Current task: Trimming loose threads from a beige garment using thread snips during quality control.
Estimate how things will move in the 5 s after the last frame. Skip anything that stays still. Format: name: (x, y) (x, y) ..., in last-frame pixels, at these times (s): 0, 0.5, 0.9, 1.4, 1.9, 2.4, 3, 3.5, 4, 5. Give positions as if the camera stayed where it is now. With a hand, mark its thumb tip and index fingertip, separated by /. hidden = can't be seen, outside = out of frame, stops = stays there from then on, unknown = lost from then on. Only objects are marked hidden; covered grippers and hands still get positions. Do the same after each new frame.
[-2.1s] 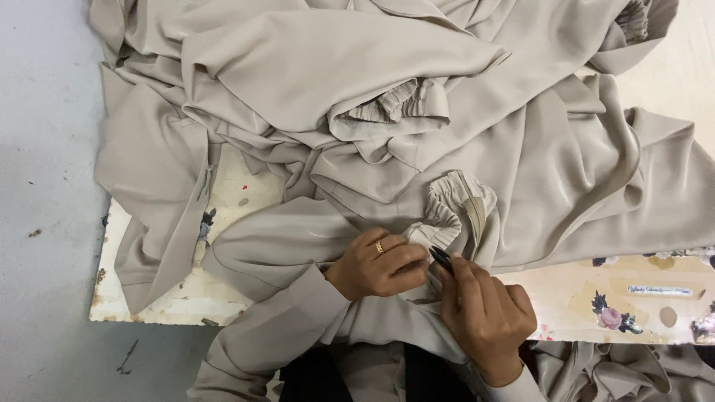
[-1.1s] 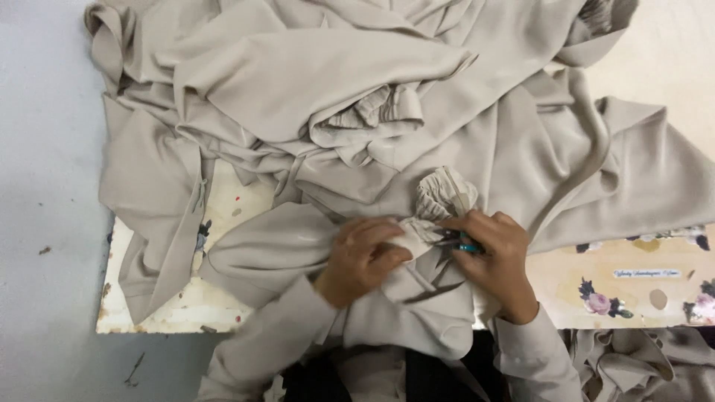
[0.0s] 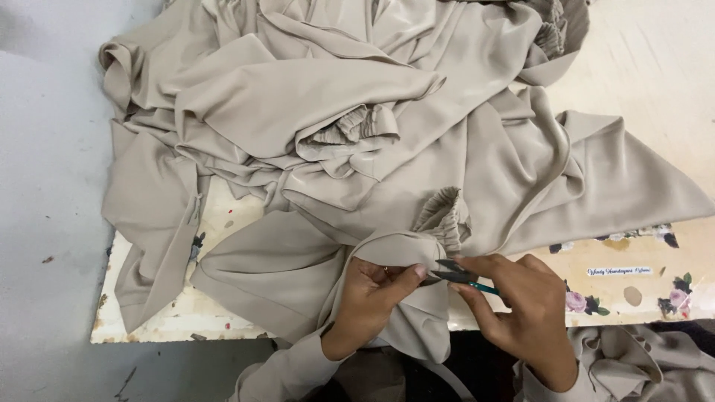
teal-handled thread snips: (463, 278) (485, 266) (508, 240) (443, 288) (435, 276) (427, 276) (423, 279) (465, 274) (458, 294) (508, 199)
beige elastic-waist garment with label: (408, 268) (409, 266) (402, 271) (394, 269) (391, 268) (390, 270) (393, 272) (393, 273) (390, 275) (420, 259)
left hand: (426, 267)/(430, 267) (410, 265)/(413, 261) (393, 272)/(393, 267) (407, 281)/(410, 266) (399, 279)/(398, 273) (401, 283)/(403, 272) (403, 287)/(400, 269) (402, 287)/(403, 283) (401, 289)/(402, 282) (409, 305)/(388, 267)
right hand: (454, 281)/(459, 261) (462, 271)/(481, 245) (488, 220)/(483, 228) (442, 288)/(414, 274) (429, 275)/(440, 268) (429, 278)/(437, 270) (427, 282)/(432, 269) (451, 276)/(465, 263) (413, 325)/(440, 254) (474, 186)/(475, 190)

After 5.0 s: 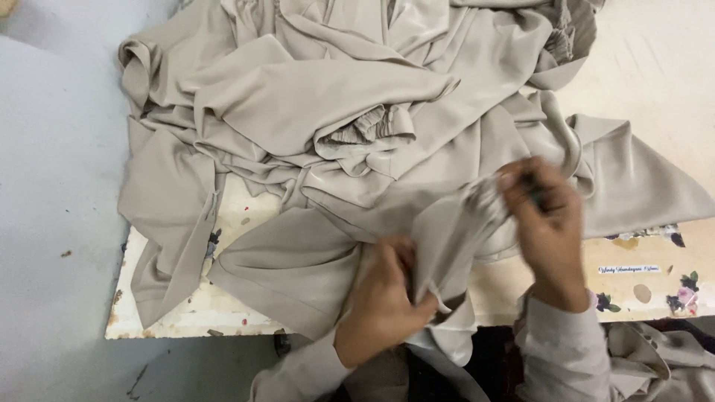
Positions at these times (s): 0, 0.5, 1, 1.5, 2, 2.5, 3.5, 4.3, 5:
teal-handled thread snips: (536, 192) (556, 179) (577, 164) (521, 225) (557, 229) (525, 213) (458, 220) (480, 263) (479, 258)
beige elastic-waist garment with label: (447, 251) (482, 198) (404, 245) (413, 272) (424, 273) (423, 270) (411, 284) stops
left hand: (434, 297)/(413, 260) (298, 124)/(318, 113) (325, 150)/(323, 152) (438, 224)/(436, 207) (423, 216)/(412, 218) (438, 224)/(422, 202) (446, 236)/(425, 219) (446, 246)/(433, 219) (449, 246)/(442, 212)
right hand: (502, 180)/(504, 184) (712, 67)/(691, 75) (540, 144)/(541, 142) (480, 246)/(494, 201) (511, 247)/(540, 212) (490, 229)/(525, 185) (495, 220)/(467, 216) (483, 266)/(459, 239) (462, 250)/(448, 239)

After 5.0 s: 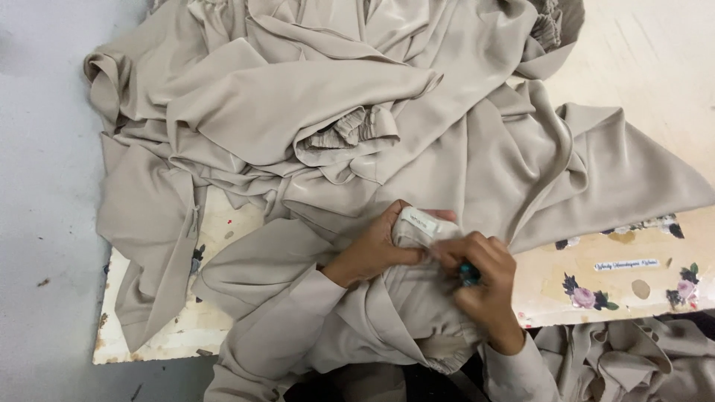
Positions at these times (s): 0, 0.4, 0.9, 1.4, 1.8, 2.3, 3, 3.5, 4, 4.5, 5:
teal-handled thread snips: (467, 271) (485, 278) (486, 275) (456, 315) (456, 264) (467, 257) (438, 270) (456, 266) (443, 320) (494, 264) (512, 260)
beige elastic-waist garment with label: (402, 304) (394, 296) (397, 296) (393, 297) (395, 302) (387, 300) (383, 298) (384, 298) (381, 298) (396, 293) (392, 298)
left hand: (435, 260)/(426, 224) (426, 250)/(432, 212) (389, 202)/(431, 191) (388, 201)/(407, 199) (395, 211)/(406, 206) (413, 234)/(425, 197) (407, 231)/(425, 195) (415, 216)/(408, 193) (405, 233)/(432, 193) (398, 216)/(378, 178) (393, 221)/(392, 220)
right hand: (450, 263)/(433, 253) (445, 267)/(447, 254) (464, 264)/(464, 267) (426, 306)/(422, 319) (424, 235)/(423, 234) (449, 260)/(467, 246) (456, 266)/(435, 244) (442, 246)/(434, 249) (409, 310)/(430, 292) (458, 281)/(478, 230) (508, 258)/(493, 241)

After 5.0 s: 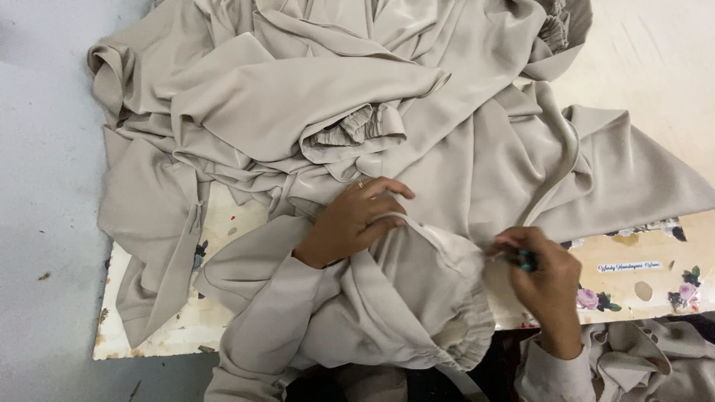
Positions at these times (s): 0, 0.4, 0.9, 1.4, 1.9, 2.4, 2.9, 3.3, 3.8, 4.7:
teal-handled thread snips: (521, 259) (478, 259) (459, 263) (459, 258) (466, 257) (461, 259) (459, 254) (461, 254) (450, 248) (524, 226)
left hand: (404, 218)/(401, 218) (406, 205)/(384, 222) (408, 209)/(386, 225) (413, 218)/(391, 234) (409, 215)/(387, 231) (410, 217)/(391, 233) (415, 222)/(391, 236) (414, 222)/(390, 236) (414, 225)/(404, 241) (413, 224)/(412, 240)
right hand: (516, 257)/(502, 239) (453, 268)/(476, 237) (453, 264)/(460, 257) (449, 261)/(448, 251) (457, 260)/(455, 246) (450, 263)/(449, 249) (448, 255)/(447, 247) (451, 253)/(451, 248) (434, 248)/(441, 236) (506, 208)/(505, 211)

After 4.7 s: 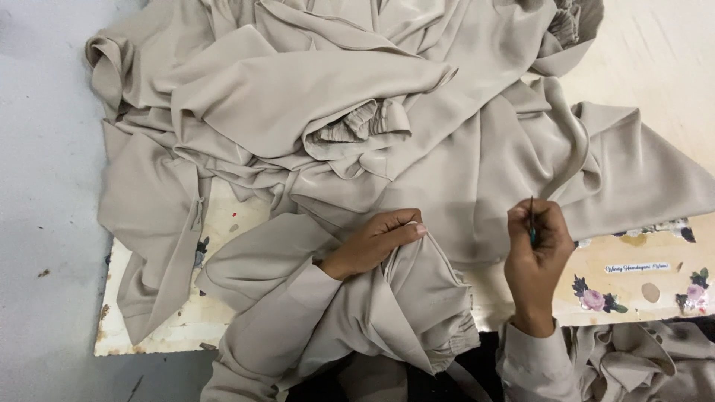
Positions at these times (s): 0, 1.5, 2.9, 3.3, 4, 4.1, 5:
teal-handled thread snips: (532, 227) (490, 272) (516, 302) (531, 290) (481, 301) (478, 299) (486, 297)
beige elastic-waist garment with label: (400, 301) (426, 297) (442, 322) (442, 324) (419, 323) stops
left hand: (418, 224)/(417, 240) (421, 257)/(437, 250) (466, 306)/(469, 309) (461, 306)/(461, 314) (440, 293)/(442, 301) (437, 293)/(439, 298) (437, 305)/(437, 286)
right hand: (514, 208)/(513, 212) (482, 270)/(493, 257) (502, 293)/(488, 296) (517, 290)/(500, 282) (460, 302)/(476, 294) (460, 298)/(476, 293) (448, 298)/(448, 291)

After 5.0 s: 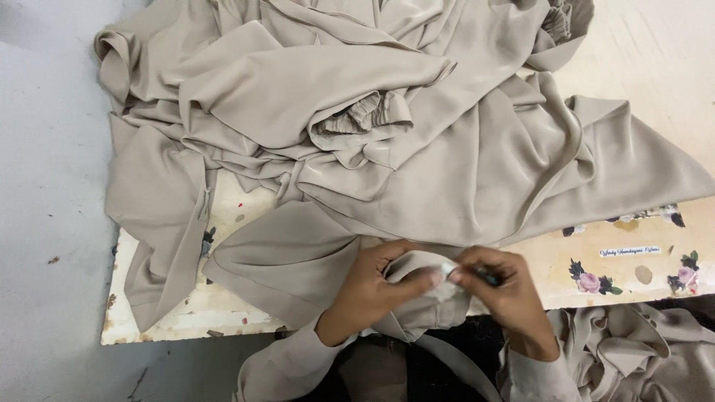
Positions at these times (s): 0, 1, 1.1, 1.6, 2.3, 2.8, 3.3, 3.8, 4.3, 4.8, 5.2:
teal-handled thread snips: (487, 275) (579, 245) (575, 242) (558, 231) (495, 244) (487, 250) (481, 255) (480, 259) (492, 256) (478, 274) (481, 279)
beige elastic-waist garment with label: (425, 299) (424, 269) (421, 270) (423, 270) (432, 277) (431, 286) (431, 289) (433, 293) (439, 296) (453, 310) (453, 318)
left hand: (442, 278)/(442, 262) (357, 227)/(366, 211) (353, 230)/(372, 213) (370, 217)/(380, 208) (396, 217)/(385, 239) (400, 230)/(383, 251) (407, 233)/(394, 257) (415, 240)/(401, 265) (422, 248)/(411, 270) (445, 264)/(465, 251) (445, 275)/(464, 258)
right hand: (451, 277)/(451, 271) (531, 250)/(545, 228) (533, 243)/(546, 233) (532, 227)/(534, 220) (477, 247)/(502, 230) (468, 246)/(500, 244) (460, 253)/(495, 243) (460, 254)/(493, 247) (471, 258)/(506, 248) (457, 270)/(489, 260) (457, 279)/(495, 269)

